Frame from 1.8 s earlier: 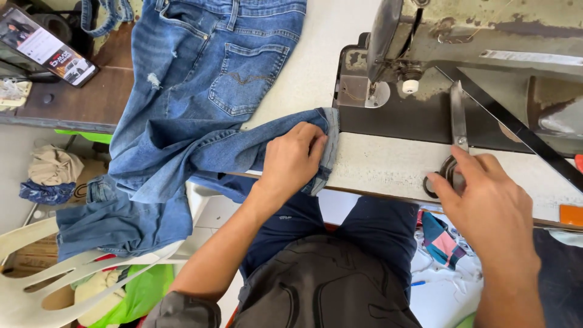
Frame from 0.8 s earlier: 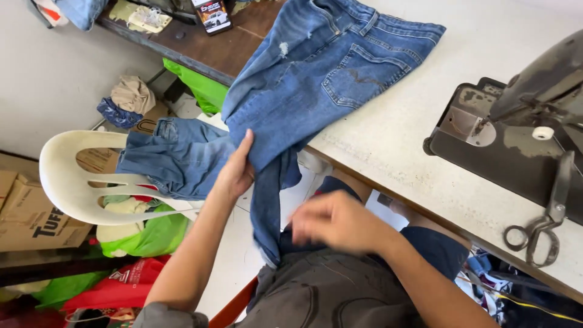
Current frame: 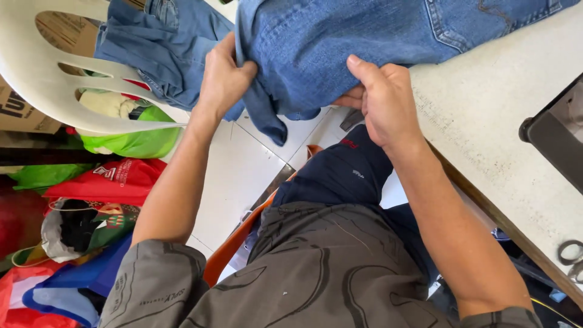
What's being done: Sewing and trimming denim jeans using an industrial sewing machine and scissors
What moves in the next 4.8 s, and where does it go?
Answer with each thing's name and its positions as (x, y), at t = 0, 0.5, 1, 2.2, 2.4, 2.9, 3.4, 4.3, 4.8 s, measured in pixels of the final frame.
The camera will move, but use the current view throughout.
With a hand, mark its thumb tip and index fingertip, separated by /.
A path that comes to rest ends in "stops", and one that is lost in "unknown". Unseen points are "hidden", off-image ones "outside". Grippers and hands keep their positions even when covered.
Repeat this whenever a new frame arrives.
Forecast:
blue denim jeans: (351, 41) (363, 25) outside outside (518, 5) (507, 6) (502, 12) (516, 5) outside
left hand: (246, 64)/(242, 55) (254, 49)/(238, 47) outside outside outside (397, 113)/(392, 112) (395, 132)/(395, 116) (410, 127)/(400, 140) (414, 128)/(400, 155)
right hand: (350, 58)/(331, 70) (405, 51)/(420, 77) unknown

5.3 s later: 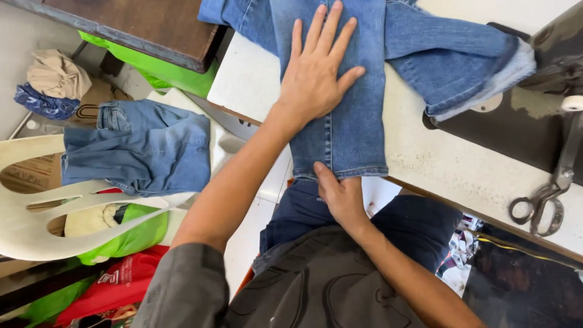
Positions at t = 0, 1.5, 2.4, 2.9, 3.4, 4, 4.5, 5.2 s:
blue denim jeans: (364, 46) outside outside (332, 30) (335, 40) (330, 38) (331, 39) (328, 48)
large metal scissors: (560, 180) (560, 180) (560, 180) (560, 180) (574, 150) (501, 159) (450, 170) (463, 171)
left hand: (362, 62)/(352, 17) (365, 36)/(348, 16) (367, 42)/(376, 30) (390, 143)/(393, 129) (399, 141)/(403, 131) (399, 128)/(398, 133) (401, 131)/(397, 134) (386, 171)/(378, 170)
right hand: (317, 164)/(333, 187) (436, 110)/(434, 115) (462, 150)/(461, 130) (408, 135)/(409, 132) (520, 167)/(522, 173) (511, 164)/(499, 157) (415, 147)/(420, 150) (429, 154)/(434, 156)

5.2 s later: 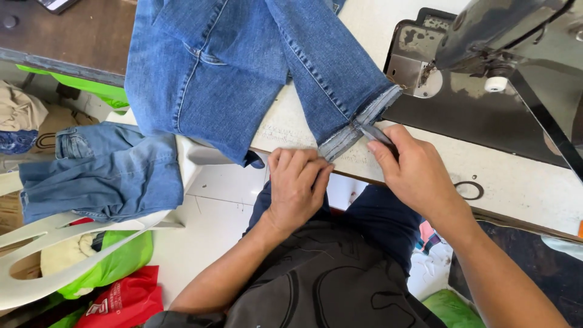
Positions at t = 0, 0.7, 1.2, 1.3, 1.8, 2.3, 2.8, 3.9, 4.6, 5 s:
blue denim jeans: (246, 55) (254, 46) (255, 45) (252, 48) (254, 44) (235, 51) (244, 54) (256, 48) outside outside
large metal scissors: (410, 157) (400, 157) (498, 163) (495, 164) (516, 152) stops
left hand: (334, 167)/(326, 167) (353, 190)/(352, 197) (342, 128)/(352, 120) (336, 124)/(350, 122) (338, 143)/(327, 136) (304, 160)/(307, 153) (307, 160)/(313, 169) (266, 143)/(301, 130) (396, 73)/(410, 84) (395, 90)/(404, 93)
right hand: (374, 144)/(380, 146) (366, 146)/(372, 145) (456, 139)/(456, 125) (456, 138)/(458, 122) (436, 129)/(439, 108) (360, 133)/(361, 131) (370, 139)/(372, 125) (305, 156)/(294, 139) (441, 117)/(462, 94) (412, 105)/(403, 102)

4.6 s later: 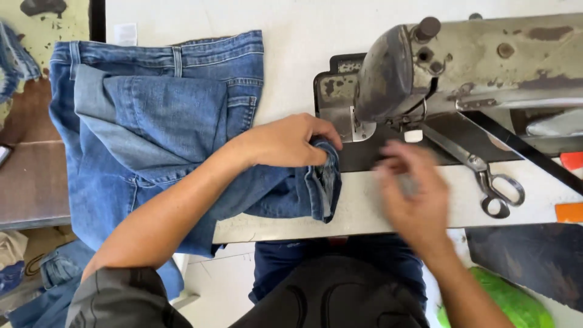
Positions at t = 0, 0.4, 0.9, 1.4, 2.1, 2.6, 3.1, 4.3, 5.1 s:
blue denim jeans: (164, 137) (157, 139) (146, 134) (159, 136) (166, 145) (167, 147) (167, 144) (160, 132) (163, 129)
left hand: (320, 153)/(341, 150) (327, 165)/(339, 158) (335, 156)/(335, 155) (334, 147)/(338, 137) (342, 161)/(338, 154) (342, 155)/(332, 154) (341, 154)/(331, 154) (333, 160)/(340, 157) (331, 158)/(335, 159)
right hand: (382, 169)/(391, 144) (351, 165)/(342, 164) (331, 170)/(338, 161) (347, 173)/(345, 159) (352, 183)/(345, 159) (361, 120)/(364, 127) (368, 133)/(372, 134) (358, 159)/(356, 162) (359, 161)/(354, 161)

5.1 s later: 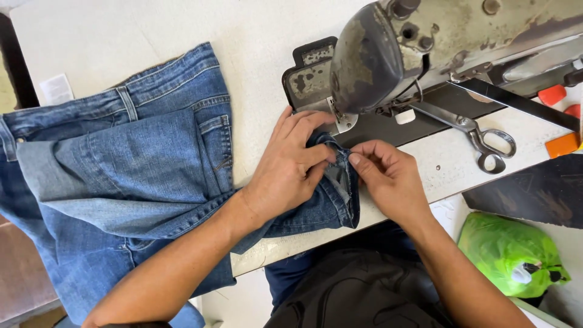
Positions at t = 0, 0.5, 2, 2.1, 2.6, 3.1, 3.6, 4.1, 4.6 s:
blue denim jeans: (137, 187) (140, 190) (143, 193) (145, 188) (145, 195) (142, 192) (132, 194) (131, 173) (153, 160)
left hand: (326, 162)/(330, 162) (333, 153)/(333, 142) (311, 116)/(316, 121) (324, 137)/(333, 136) (334, 142)/(322, 139) (333, 150)/(319, 149) (332, 143)/(320, 137) (326, 140)/(322, 144) (330, 135)/(329, 131)
right hand: (354, 156)/(349, 157) (349, 154)/(350, 156) (339, 178)/(338, 153) (338, 177)/(338, 152) (344, 167)/(344, 148) (354, 103)/(361, 101) (329, 180)/(329, 159) (332, 165)/(328, 149) (331, 141)/(334, 140)

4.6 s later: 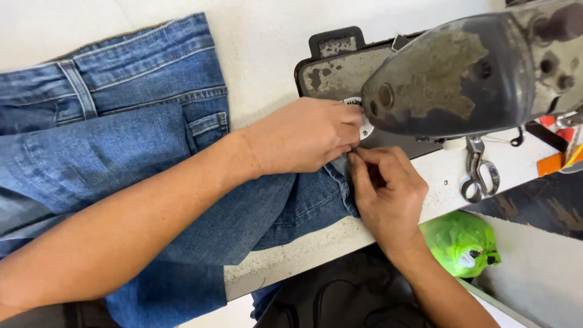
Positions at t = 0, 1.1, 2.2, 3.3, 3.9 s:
blue denim jeans: (128, 169) (125, 161) (106, 200) (124, 202) (131, 197)
left hand: (352, 148)/(352, 142) (346, 139)/(344, 144) (346, 131)/(329, 86) (350, 107)/(345, 99) (351, 136)/(352, 112)
right hand: (352, 155)/(356, 153) (352, 168)/(349, 161) (363, 188)/(352, 164) (374, 174)/(363, 146) (378, 171)/(365, 142)

